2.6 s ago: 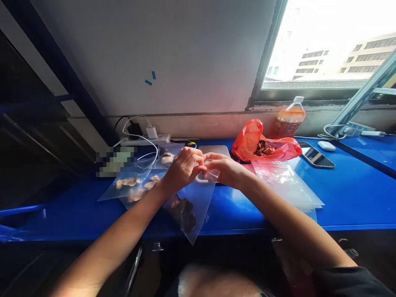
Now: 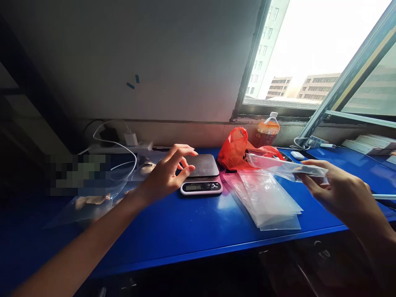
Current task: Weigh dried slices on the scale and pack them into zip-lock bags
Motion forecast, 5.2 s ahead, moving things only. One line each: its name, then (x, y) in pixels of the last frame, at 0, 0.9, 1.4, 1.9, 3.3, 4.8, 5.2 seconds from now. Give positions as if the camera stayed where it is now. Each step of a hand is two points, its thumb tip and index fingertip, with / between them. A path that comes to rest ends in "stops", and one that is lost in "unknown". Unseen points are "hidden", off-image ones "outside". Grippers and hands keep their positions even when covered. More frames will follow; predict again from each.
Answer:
clear zip-lock bag for dark dried slices: (286, 169) (258, 141) (257, 126) hidden (195, 191) (201, 210) (215, 210)
left hand: (193, 168)/(197, 157) (180, 174)/(186, 163) (180, 179)/(188, 168) (185, 184)/(191, 174) (176, 173)/(173, 178) (183, 174)/(184, 179) (186, 181)/(185, 185)
right hand: (299, 177)/(302, 166) (267, 140)/(267, 129) (258, 115)/(265, 115) unknown

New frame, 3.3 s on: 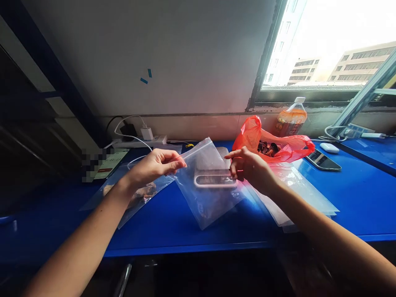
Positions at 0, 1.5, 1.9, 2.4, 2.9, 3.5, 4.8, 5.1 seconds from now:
clear zip-lock bag for dark dried slices: (207, 183) (215, 202) (229, 203) (230, 215) (232, 219) (214, 202) (215, 205) (216, 205)
left hand: (189, 165)/(185, 169) (195, 166)/(196, 170) (198, 173)/(198, 177) (202, 180)/(202, 183) (209, 186)/(207, 192) (186, 177)/(184, 191) (199, 177)/(200, 179) (203, 179)/(203, 178)
right hand: (238, 151)/(227, 162) (226, 166)/(228, 175) (230, 162)/(231, 172) (219, 179)/(210, 165) (218, 184)/(203, 173) (234, 165)/(223, 154) (219, 175)/(217, 179) (220, 177)/(217, 181)

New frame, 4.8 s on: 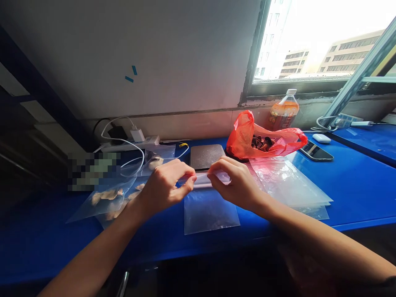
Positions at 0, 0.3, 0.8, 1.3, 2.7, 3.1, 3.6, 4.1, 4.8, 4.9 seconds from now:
clear zip-lock bag for dark dried slices: (210, 205) (212, 204) (211, 208) (191, 203) (296, 183) stops
clear zip-lock bag for dark and pale slices: (157, 159) (157, 159) (157, 159) (157, 159) (159, 158) (172, 143) (206, 172) (206, 187) (203, 194) (203, 196)
left hand: (193, 176)/(194, 178) (197, 178)/(197, 177) (196, 178)/(199, 181) (193, 172)/(194, 172) (166, 165)/(157, 151) (163, 152)/(164, 148) (184, 176)/(190, 178) (201, 182)/(201, 184) (205, 187)/(208, 189) (206, 188)/(207, 192)
right hand: (213, 173)/(211, 177) (214, 174)/(212, 179) (215, 174)/(214, 176) (211, 171)/(211, 176) (286, 149)/(289, 150) (257, 137)/(255, 131) (217, 164)/(213, 168) (211, 175)/(210, 163) (207, 187)/(208, 169) (207, 192)/(206, 173)

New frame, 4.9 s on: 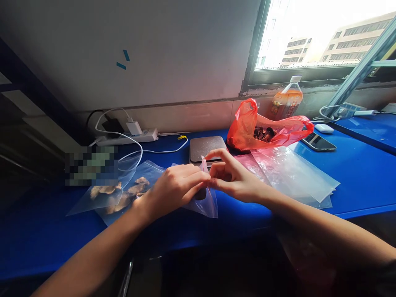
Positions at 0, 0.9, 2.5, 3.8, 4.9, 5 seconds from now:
clear zip-lock bag for dark and pale slices: (204, 191) (203, 184) (194, 148) (281, 106) (214, 122) (203, 142)
left hand: (206, 183)/(208, 187) (199, 177)/(204, 182) (153, 163)/(175, 159) (197, 173)/(204, 162) (189, 161)/(186, 141) (181, 151)/(176, 138)
right hand: (207, 187)/(206, 167) (210, 182)/(209, 178) (215, 160)/(216, 162) (287, 109)/(299, 95) (246, 111)/(238, 122) (228, 138)/(225, 149)

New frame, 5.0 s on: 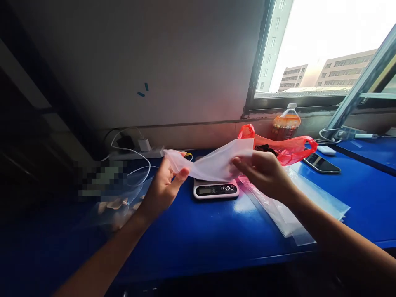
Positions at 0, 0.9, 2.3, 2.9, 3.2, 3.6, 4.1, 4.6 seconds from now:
clear zip-lock bag for dark and pale slices: (210, 163) (198, 247) (211, 233) (241, 256) (245, 259) (247, 249) (234, 231) (185, 191)
left hand: (190, 170)/(185, 157) (199, 208)/(187, 204) (182, 192)/(173, 206) (204, 206)/(200, 215) (208, 207)/(206, 213) (204, 205)/(199, 215) (195, 197)/(188, 210) (159, 172)/(153, 187)
right hand: (233, 160)/(230, 170) (210, 200)/(220, 210) (228, 184)/(238, 189) (212, 206)/(202, 197) (213, 203)/(199, 192) (213, 206)/(199, 197) (220, 184)/(212, 177) (246, 153)/(241, 145)

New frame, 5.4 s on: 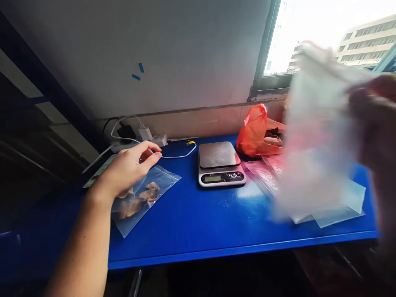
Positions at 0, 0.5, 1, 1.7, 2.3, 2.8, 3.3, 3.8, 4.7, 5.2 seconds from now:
clear zip-lock bag for dark and pale slices: (322, 140) (332, 188) stops
clear zip-lock bag with tan dried slices: (118, 195) (118, 195) (120, 197) (118, 198) (196, 194) (192, 206) (185, 221) (194, 236) (227, 245) (222, 250)
left hand: (157, 156)/(158, 155) (144, 169)/(148, 163) (143, 162)/(142, 163) (148, 171)/(146, 169) (204, 178)/(205, 181) (212, 188)/(213, 191) (205, 182)/(207, 187) (205, 189)/(207, 186) (197, 191)/(196, 181) (192, 188)/(190, 182)
right hand: (317, 109)/(307, 109) (303, 153)/(303, 151) unknown

